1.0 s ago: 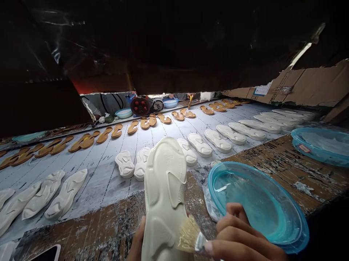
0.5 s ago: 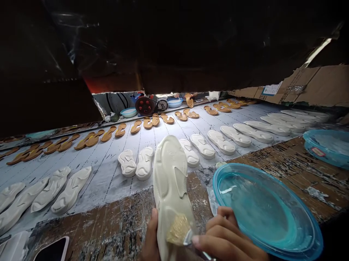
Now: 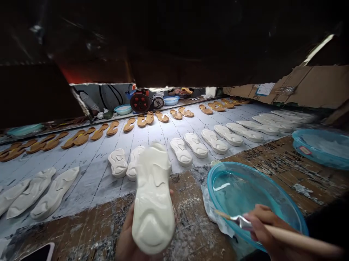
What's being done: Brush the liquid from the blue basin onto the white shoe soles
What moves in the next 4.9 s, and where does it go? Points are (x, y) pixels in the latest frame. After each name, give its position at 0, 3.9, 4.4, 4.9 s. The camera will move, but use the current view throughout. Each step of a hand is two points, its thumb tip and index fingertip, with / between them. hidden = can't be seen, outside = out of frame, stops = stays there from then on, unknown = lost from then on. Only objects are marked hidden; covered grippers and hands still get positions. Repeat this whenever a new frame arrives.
white shoe sole: (153, 199) (137, 214) (57, 182) (57, 182)
left hand: (145, 203)/(158, 194) (123, 201)/(144, 188) (82, 180)/(88, 179) unknown

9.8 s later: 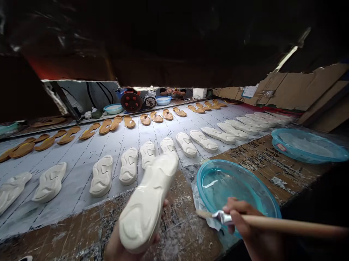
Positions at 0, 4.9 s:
wooden-handled brush: (267, 223) (234, 194)
white shoe sole: (148, 202) (71, 185)
left hand: (142, 207)/(153, 195) (106, 173)/(107, 173)
right hand: (230, 213)/(226, 214) (220, 194)/(228, 208)

